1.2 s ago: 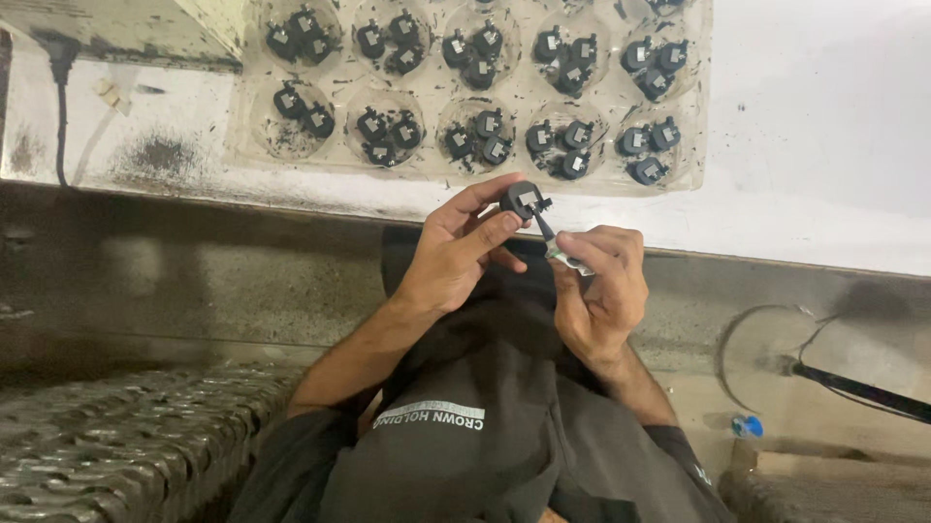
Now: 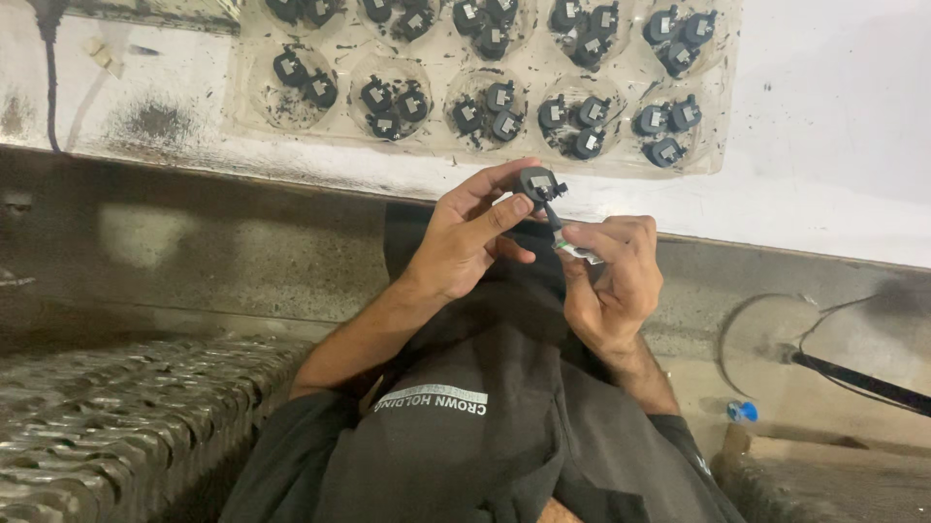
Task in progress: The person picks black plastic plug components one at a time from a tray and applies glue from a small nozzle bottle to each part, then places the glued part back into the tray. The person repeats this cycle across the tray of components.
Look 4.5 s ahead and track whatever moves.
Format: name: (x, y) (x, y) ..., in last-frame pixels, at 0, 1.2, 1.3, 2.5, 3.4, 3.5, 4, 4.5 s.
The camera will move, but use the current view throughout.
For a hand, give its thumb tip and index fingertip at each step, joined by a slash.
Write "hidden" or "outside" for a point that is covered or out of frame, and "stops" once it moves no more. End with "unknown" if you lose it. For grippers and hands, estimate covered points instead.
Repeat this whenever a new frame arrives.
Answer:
black plastic plug component: (540, 185) (535, 207) (535, 207) (249, 112) (261, 125) stops
small glue tube with nozzle: (567, 244) (572, 239) (572, 239) (547, 230) (567, 229) (573, 228) (575, 235) (559, 245)
small translucent nozzle cap: (143, 51) (143, 51) (143, 51) hidden hidden hidden (356, 170) (521, 221)
left hand: (520, 205)/(533, 164) (519, 212)/(525, 208) (519, 212)/(525, 207) (275, 125)/(252, 98) (118, 65)/(120, 42) (134, 63)/(142, 50) (405, 164)/(403, 146) (510, 202)/(516, 196)
right hand: (561, 242)/(575, 230) (565, 235)/(577, 226) (564, 237)/(577, 226) (547, 238)/(546, 222) (563, 236)/(566, 221) (569, 237)/(575, 222) (570, 244)/(581, 229) (558, 250)/(568, 239)

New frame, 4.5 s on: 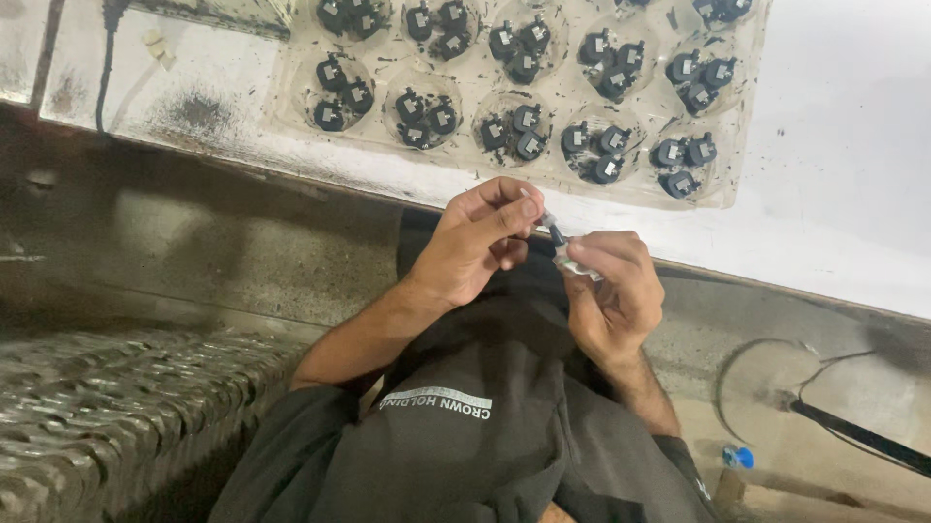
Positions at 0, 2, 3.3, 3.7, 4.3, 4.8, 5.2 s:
small glue tube with nozzle: (569, 257) (198, 28) stops
dark blue cloth: hidden (543, 7) (440, 139) hidden hidden hidden hidden
left hand: (526, 209)/(533, 205) outside (417, 134)/(420, 76) unknown
right hand: (569, 260)/(580, 248) (582, 278)/(654, 223) (480, 345)/(475, 288) (519, 277)/(524, 234) (545, 200)/(533, 196) (517, 170)/(507, 169) (514, 121)/(499, 127)

